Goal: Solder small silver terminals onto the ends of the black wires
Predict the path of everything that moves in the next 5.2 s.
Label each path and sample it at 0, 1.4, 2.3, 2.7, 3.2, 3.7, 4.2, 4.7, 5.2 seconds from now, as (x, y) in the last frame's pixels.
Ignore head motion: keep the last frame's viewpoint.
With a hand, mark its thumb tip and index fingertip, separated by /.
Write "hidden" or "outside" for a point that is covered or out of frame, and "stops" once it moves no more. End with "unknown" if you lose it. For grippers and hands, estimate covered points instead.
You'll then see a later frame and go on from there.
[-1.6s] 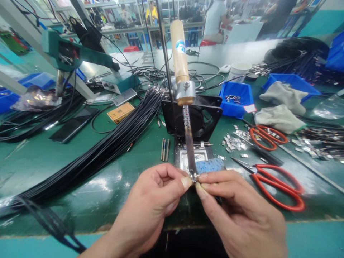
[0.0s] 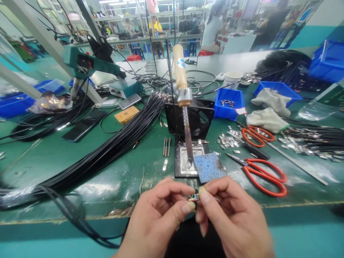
small silver terminal on a wire end: (195, 197) (197, 198) (199, 192) (198, 187) (196, 185) (196, 184) (196, 181) (195, 176) (195, 173)
left hand: (195, 200)/(195, 195) (195, 193)/(195, 206) (199, 190)/(193, 198) (195, 183)/(189, 192) (195, 182)/(189, 193) (197, 181)/(188, 191) (196, 179)/(187, 188) (195, 173)/(187, 181) (197, 170)/(187, 177)
right hand: (198, 190)/(203, 202) (205, 195)/(206, 200) (204, 193)/(205, 198) (207, 195)/(208, 197) (206, 195)/(204, 197) (204, 196)/(205, 198) (203, 193)/(203, 196) (202, 189)/(201, 191) (202, 186)/(201, 187)

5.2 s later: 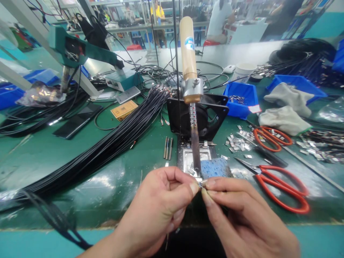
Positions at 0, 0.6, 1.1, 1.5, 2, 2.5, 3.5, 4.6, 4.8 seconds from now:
small silver terminal on a wire end: (202, 183) (201, 180) (201, 179) (200, 177) (201, 176) (200, 177) (201, 176) (201, 188) (201, 191)
left hand: (206, 182)/(193, 189) (205, 177)/(191, 185) (204, 176)/(193, 185) (204, 177)/(191, 185) (203, 173)/(191, 182) (204, 176)/(191, 185) (203, 174)/(192, 183) (199, 185)/(194, 195) (202, 190)/(197, 198)
right hand: (210, 199)/(210, 203) (209, 195)/(207, 200) (209, 192)/(207, 196) (209, 190)/(208, 195) (207, 188)/(205, 192) (208, 188)/(206, 194) (209, 186)/(205, 191) (212, 191)/(212, 193) (207, 195)/(208, 200)

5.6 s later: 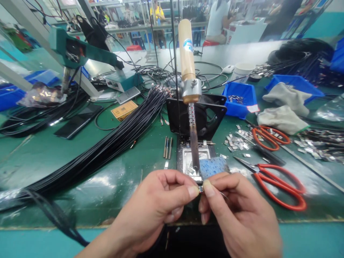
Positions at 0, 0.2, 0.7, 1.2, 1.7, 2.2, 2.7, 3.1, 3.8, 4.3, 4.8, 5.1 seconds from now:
small silver terminal on a wire end: (201, 189) (201, 188) (199, 181) (199, 177) (198, 174) (199, 175) (199, 174) (198, 187) (205, 204) (199, 213) (202, 229) (200, 225)
thin solder wire: (223, 195) (223, 194) (222, 189) (222, 185) (221, 182) (221, 182) (221, 183) (223, 197) (217, 193) hidden hidden hidden
left hand: (204, 186)/(198, 196) (202, 187)/(196, 195) (203, 179)/(195, 191) (203, 175)/(193, 186) (204, 171)/(193, 184) (206, 171)/(194, 184) (203, 173)/(194, 185) (198, 190)/(197, 193) (201, 208)/(199, 210) (189, 211)/(196, 220) (190, 219)/(201, 234) (190, 214)/(199, 228)
right hand: (207, 188)/(209, 195) (206, 188)/(209, 195) (205, 182)/(208, 188) (205, 177)/(208, 181) (204, 173)/(207, 179) (204, 172)/(208, 180) (204, 176)/(208, 182) (208, 190)/(211, 196) (224, 203)/(225, 207) (208, 220)/(200, 216) (210, 222)/(194, 227) (212, 219)/(198, 226)

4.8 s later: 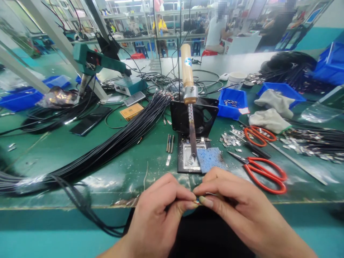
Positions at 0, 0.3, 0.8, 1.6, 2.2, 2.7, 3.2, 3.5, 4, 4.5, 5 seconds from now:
small silver terminal on a wire end: (198, 201) (196, 199) (196, 192) (197, 187) (198, 186) (198, 187) (198, 187) (198, 188) (198, 189) (200, 187) (199, 180)
thin solder wire: hidden hidden hidden hidden hidden hidden hidden hidden hidden (214, 185) (208, 176)
left hand: (188, 196)/(197, 203) (188, 192)/(195, 201) (189, 192)/(194, 199) (191, 186)/(193, 195) (197, 187)/(196, 193) (196, 185)/(192, 195) (196, 185)/(191, 194) (198, 186)/(194, 195) (197, 188)/(193, 196) (196, 185)/(192, 194) (196, 179)/(191, 188)
right hand: (204, 196)/(192, 197) (206, 195)/(194, 197) (214, 193)/(197, 193) (212, 194)/(200, 187) (203, 185)/(202, 198) (202, 188)/(201, 199) (203, 188)/(202, 199) (204, 186)/(203, 199) (203, 188)/(202, 202) (204, 191)/(203, 187) (212, 187)/(209, 186)

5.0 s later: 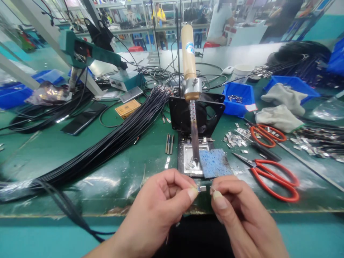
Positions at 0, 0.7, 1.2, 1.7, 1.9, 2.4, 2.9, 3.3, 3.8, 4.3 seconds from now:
small silver terminal on a wire end: (202, 188) (200, 177) (199, 171) (198, 171) (198, 170) stops
left hand: (199, 187)/(193, 198) (199, 173)/(193, 184) (198, 170)/(191, 180) (198, 168)/(190, 178) (198, 167)/(190, 177) (198, 167)/(192, 176) stops
right hand: (217, 196)/(213, 195) (210, 188)/(208, 187) (208, 185)/(206, 184) (206, 184)/(203, 183) (206, 182)/(203, 182) (207, 180)/(203, 181) (207, 178)/(203, 179) (206, 178)/(202, 179) (207, 177)/(202, 178) (208, 176)/(203, 178)

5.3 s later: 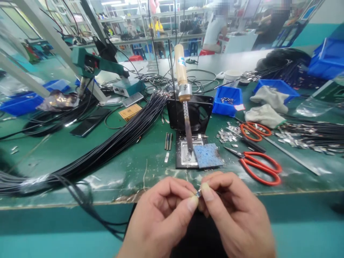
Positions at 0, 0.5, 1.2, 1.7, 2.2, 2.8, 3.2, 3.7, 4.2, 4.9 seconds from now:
small silver terminal on a wire end: (199, 193) (196, 220) (196, 231) (202, 232) (208, 233) outside (201, 229) (202, 228) (199, 230) (200, 222)
thin solder wire: hidden hidden hidden (204, 221) (231, 217) (218, 234) hidden hidden hidden hidden
left hand: (200, 195)/(195, 206) (196, 221)/(190, 231) (190, 228)/(192, 244) (202, 236)/(194, 229) (192, 230)/(197, 245) (197, 238)/outside (195, 233)/(198, 245) (192, 229)/(198, 242) (194, 233)/(201, 244) (192, 229)/(189, 237)
right hand: (204, 190)/(204, 195) (199, 212)/(201, 223) (206, 227)/(205, 236) (211, 228)/(210, 239) (213, 217)/(215, 212) (198, 246)/(203, 254) (203, 219)/(207, 233) (215, 228)/(202, 220) (217, 233)/(203, 229) (205, 218)/(198, 220)

